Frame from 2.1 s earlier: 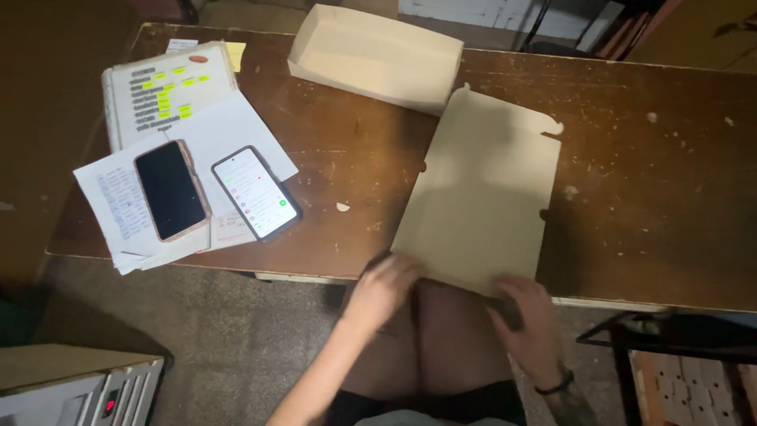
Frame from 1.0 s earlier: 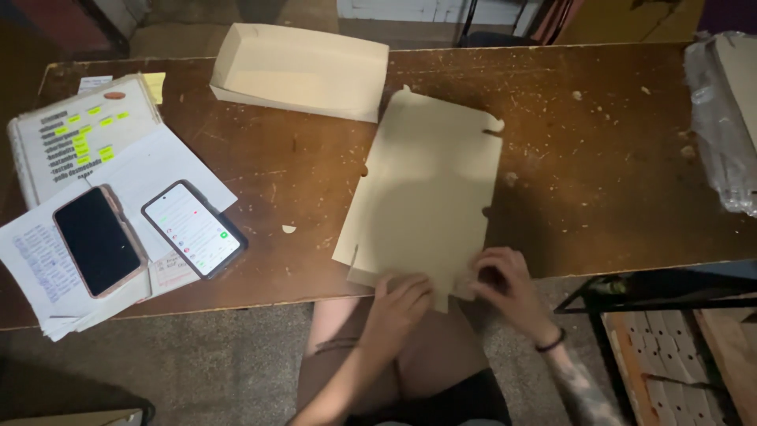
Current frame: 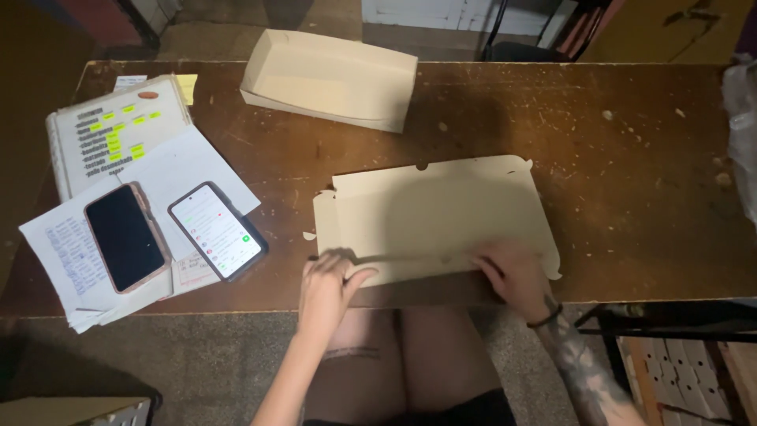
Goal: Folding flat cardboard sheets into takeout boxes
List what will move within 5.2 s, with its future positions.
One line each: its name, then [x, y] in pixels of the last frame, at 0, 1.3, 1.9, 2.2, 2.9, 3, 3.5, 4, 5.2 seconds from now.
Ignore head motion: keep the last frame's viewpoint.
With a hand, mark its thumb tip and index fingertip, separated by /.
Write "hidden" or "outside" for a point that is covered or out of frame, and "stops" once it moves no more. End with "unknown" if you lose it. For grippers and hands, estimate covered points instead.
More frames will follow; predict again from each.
notched cardboard box lid: [435, 220] [397, 229] [392, 236] [473, 275] [488, 201] [481, 197] [480, 194] [515, 235] [453, 235]
left hand: [379, 278]/[356, 283] [386, 290]/[385, 263] [435, 305]/[442, 296] [478, 355]/[491, 348] [443, 300]/[445, 291] [447, 286]/[437, 285] [452, 289]/[443, 284] [529, 327]/[520, 327] [482, 294]/[492, 278]
right hand: [474, 263]/[470, 251] [504, 325]/[512, 297] [504, 285]/[509, 268] [605, 315]/[572, 296] [518, 295]/[511, 290] [516, 289]/[514, 282] [518, 287]/[528, 272] [557, 359]/[555, 360] [561, 292]/[561, 289]

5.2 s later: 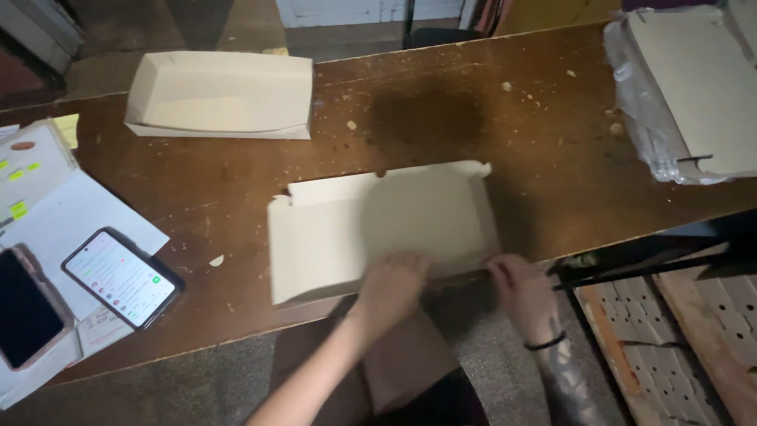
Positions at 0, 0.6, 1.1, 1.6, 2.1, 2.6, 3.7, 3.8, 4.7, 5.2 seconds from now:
notched cardboard box lid: [381, 231] [430, 207] [429, 200] [415, 190] [429, 202] [396, 263] [375, 230] [371, 231] [412, 202] [417, 207]
left hand: [414, 283]/[423, 266] [450, 336]/[456, 305] [440, 287]/[430, 291] [435, 278]/[434, 283] [408, 317]/[416, 312] [471, 347]/[476, 328] [453, 255]/[455, 254] [451, 254]/[453, 253] [410, 308]/[419, 303] [410, 292]/[406, 291]
right hand: [491, 265]/[492, 262] [468, 328]/[460, 298] [475, 305]/[466, 307] [456, 303]/[447, 299] [513, 274]/[515, 268] [506, 332]/[501, 314] [478, 262]/[479, 261] [474, 262]/[478, 262] [450, 294]/[451, 262] [434, 317]/[434, 311]

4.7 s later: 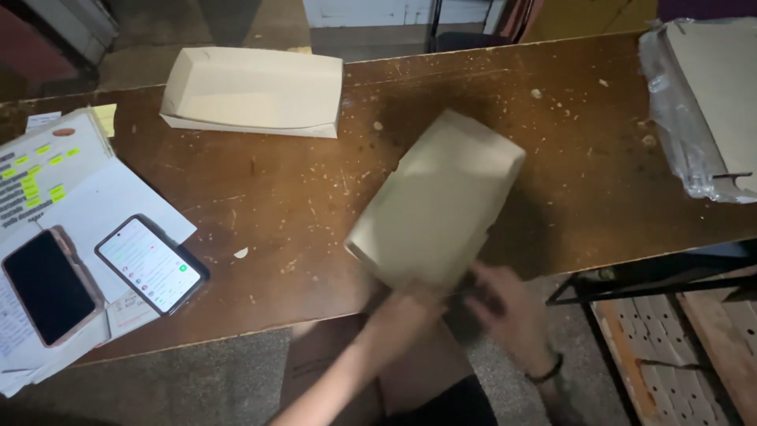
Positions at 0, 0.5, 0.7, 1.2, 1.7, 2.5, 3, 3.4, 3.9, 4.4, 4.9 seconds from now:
notched cardboard box lid: [438, 204] [442, 209] [439, 206] [437, 196] [429, 203] [517, 303] [449, 343] [384, 278] [386, 196] [388, 210] [387, 217]
folded cardboard box tray: [254, 92] [254, 92] [254, 92] [254, 92] [254, 92] [375, 204] [329, 234] [329, 234] [329, 234] [329, 234] hidden
left hand: [431, 310]/[439, 306] [431, 293]/[427, 292] [431, 288]/[427, 291] [422, 290]/[428, 295] [321, 181]/[333, 136] [432, 241]/[438, 229] [395, 394]/[378, 343] [283, 289]/[269, 255] [278, 185]/[271, 184] [305, 290]/[278, 215] [309, 276]/[297, 239]
right hand: [472, 298]/[475, 266] [455, 321]/[455, 314] [454, 314]/[454, 312] [430, 297]/[437, 296] [479, 282]/[458, 260] [540, 385]/[532, 362] [552, 362]/[527, 285] [499, 268]/[491, 213] [468, 151]/[477, 145] [474, 254]/[486, 191] [481, 260]/[482, 227]

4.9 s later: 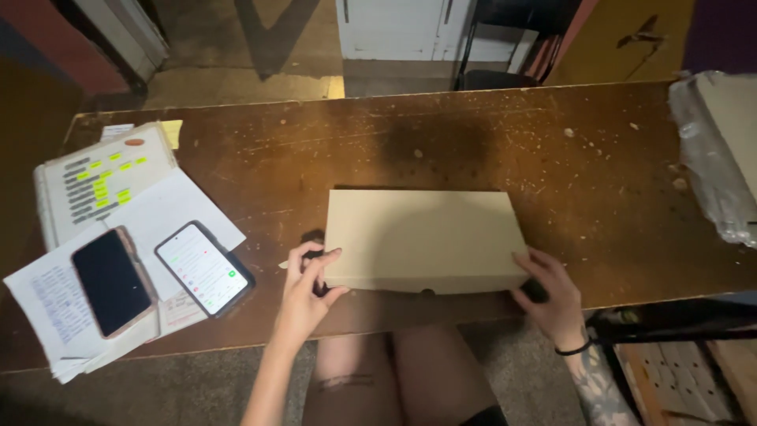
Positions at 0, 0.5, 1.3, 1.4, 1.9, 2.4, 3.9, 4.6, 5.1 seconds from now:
notched cardboard box lid: [423, 239] [434, 237] [437, 238] [437, 237] [443, 245] [440, 244] [439, 240] stops
left hand: [346, 291]/[339, 254] [362, 289]/[348, 257] [359, 297]/[338, 255] [359, 295]/[339, 255] [356, 290]/[332, 247] [347, 286]/[333, 256] [384, 307]/[389, 261] [478, 284]/[473, 258] [485, 290]/[479, 256]
right hand: [512, 287]/[514, 255] [434, 303]/[444, 256] [400, 289]/[359, 267] [398, 285]/[359, 265] [361, 299]/[352, 269] [376, 294]/[362, 270] [457, 300]/[465, 284] [523, 277]/[514, 247] [527, 279]/[520, 256]

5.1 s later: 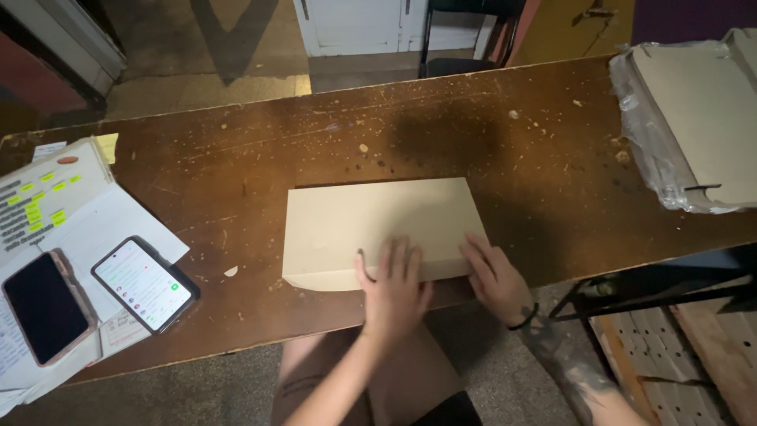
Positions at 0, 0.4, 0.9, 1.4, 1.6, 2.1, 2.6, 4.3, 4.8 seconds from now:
notched cardboard box lid: [383, 231] [375, 241] [372, 236] [385, 206] [384, 207] [390, 209] [399, 209] [229, 130] [229, 130]
flat cardboard sheet with hooked tabs: [700, 121] [700, 121] [700, 121] [700, 121] [700, 121] [700, 121] [700, 121] [754, 112] [753, 107]
left hand: [432, 281]/[422, 248] [472, 275]/[451, 243] [463, 280]/[452, 245] [395, 275]/[385, 242] [386, 267]/[375, 237] [379, 258]/[378, 231] [327, 206]/[294, 189] unknown
right hand: [473, 266]/[461, 244] [468, 271]/[455, 247] [468, 284]/[459, 251] [439, 285]/[439, 256] [413, 274]/[411, 243] [413, 277]/[404, 240] [465, 255]/[489, 231] [689, 191]/[740, 170] [695, 168]/[711, 167]

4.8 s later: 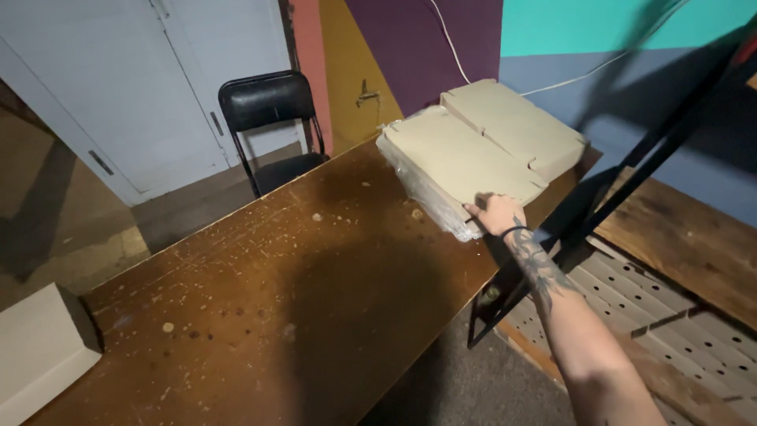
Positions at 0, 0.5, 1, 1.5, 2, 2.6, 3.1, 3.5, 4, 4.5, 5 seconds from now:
flat cardboard sheet with hooked tabs: [461, 160] [410, 201] outside outside outside outside outside outside outside outside outside
right hand: [463, 206]/[475, 198] [449, 256]/[428, 242] outside outside outside outside outside outside outside outside [344, 401]/[347, 384]

